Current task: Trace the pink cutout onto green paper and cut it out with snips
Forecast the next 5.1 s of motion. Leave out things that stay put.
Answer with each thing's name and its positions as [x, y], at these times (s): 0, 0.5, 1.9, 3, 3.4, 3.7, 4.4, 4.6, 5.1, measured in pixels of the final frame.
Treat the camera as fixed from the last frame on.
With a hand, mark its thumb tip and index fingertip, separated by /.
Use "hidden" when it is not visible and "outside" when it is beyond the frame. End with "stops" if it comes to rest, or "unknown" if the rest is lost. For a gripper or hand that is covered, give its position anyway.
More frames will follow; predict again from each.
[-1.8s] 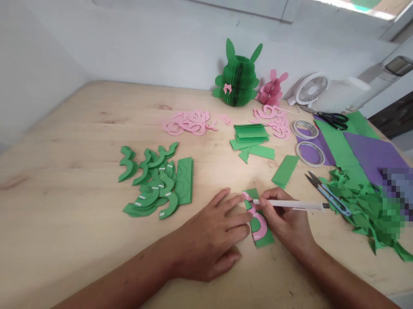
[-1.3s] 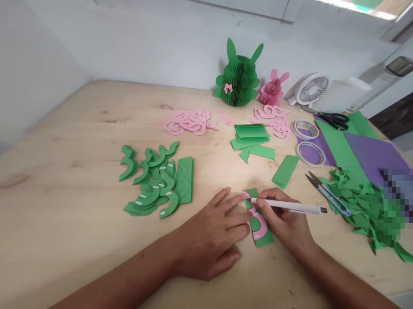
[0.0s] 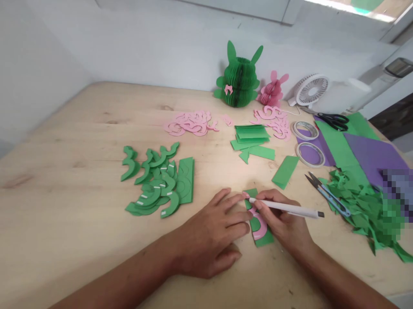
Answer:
white pen: [285, 208] [292, 205] [289, 206] [291, 208] [292, 209] [292, 210] stops
right hand: [257, 202]/[255, 204] [263, 199]/[262, 205] [261, 202]/[260, 208] [262, 202]/[262, 208] [263, 203]/[262, 209] [264, 204]/[263, 210] [264, 205]/[264, 211] stops

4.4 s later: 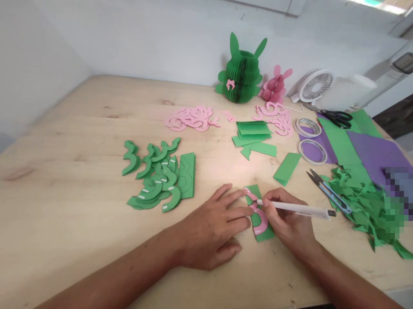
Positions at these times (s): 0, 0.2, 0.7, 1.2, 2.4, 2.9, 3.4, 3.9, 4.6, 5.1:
white pen: [294, 208] [295, 208] [294, 208] [293, 209] [306, 215] [306, 254] [312, 265] [313, 260] [303, 277] [299, 277]
left hand: [240, 245]/[254, 233] [240, 246]/[253, 233] [240, 245]/[252, 233] [240, 246]/[252, 234] [241, 249]/[256, 234] [242, 249]/[260, 237] stops
right hand: [265, 201]/[265, 207] [265, 201]/[265, 208] [265, 202]/[265, 210] [264, 203]/[264, 211] [271, 208]/[264, 203] [276, 229]/[266, 219] [277, 235]/[268, 225] [281, 232]/[271, 223] [274, 240]/[262, 228] [273, 240]/[263, 229]

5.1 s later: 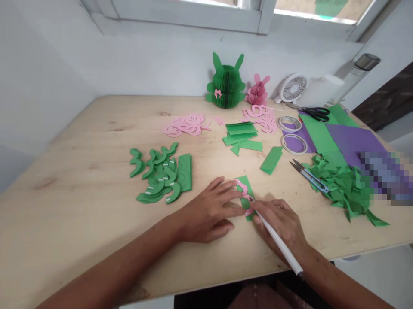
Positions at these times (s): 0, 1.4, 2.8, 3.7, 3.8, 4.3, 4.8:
white pen: [277, 239] [279, 211] stops
right hand: [257, 215]/[248, 206] [252, 205]/[250, 202] stops

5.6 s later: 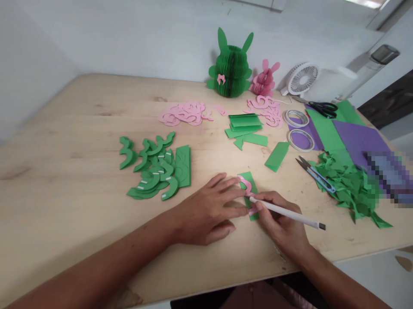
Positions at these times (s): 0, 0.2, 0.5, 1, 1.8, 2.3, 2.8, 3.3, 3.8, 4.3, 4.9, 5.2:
right hand: [258, 205]/[252, 200] [256, 205]/[251, 200] [258, 203]/[253, 199] [257, 205]/[251, 199] [257, 204]/[251, 199] [259, 204]/[254, 200] [260, 204]/[256, 203] [262, 203]/[258, 203] [264, 204]/[260, 206] stops

